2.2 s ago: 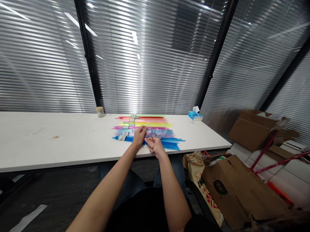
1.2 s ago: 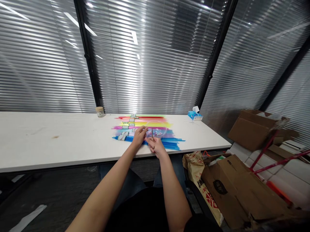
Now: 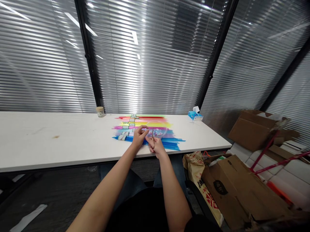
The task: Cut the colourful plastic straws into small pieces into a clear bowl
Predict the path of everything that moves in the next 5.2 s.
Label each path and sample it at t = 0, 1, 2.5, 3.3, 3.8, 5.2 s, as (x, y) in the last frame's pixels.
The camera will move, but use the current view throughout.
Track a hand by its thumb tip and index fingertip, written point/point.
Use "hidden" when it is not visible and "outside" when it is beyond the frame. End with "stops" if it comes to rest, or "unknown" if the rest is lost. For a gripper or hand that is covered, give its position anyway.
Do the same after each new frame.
small metal scissors: (153, 137) (153, 137) (152, 138) (153, 137) (157, 139) (193, 142)
left hand: (150, 130)/(148, 130) (150, 130)/(149, 130) (151, 131)/(150, 131) (151, 130)/(150, 131) (150, 129)/(149, 130) (160, 158)/(161, 158)
right hand: (144, 136)/(148, 141) (144, 137)/(148, 141) (143, 136)/(148, 142) (143, 136)/(149, 142) (147, 147)/(152, 142) (184, 143)/(187, 141)

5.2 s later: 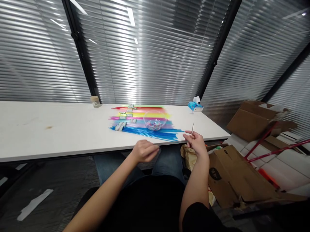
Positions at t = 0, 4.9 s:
small metal scissors: (192, 133) (214, 87)
left hand: (157, 149)/(158, 149) (146, 119)/(140, 105)
right hand: (183, 134)/(185, 132) (194, 93)/(193, 94)

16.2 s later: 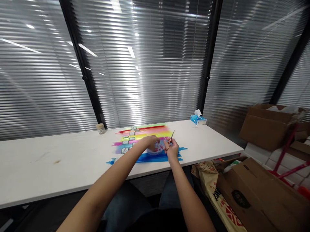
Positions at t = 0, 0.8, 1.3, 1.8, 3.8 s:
left hand: (155, 151)/(159, 143) (156, 140)/(155, 140) (158, 145)/(157, 143) unknown

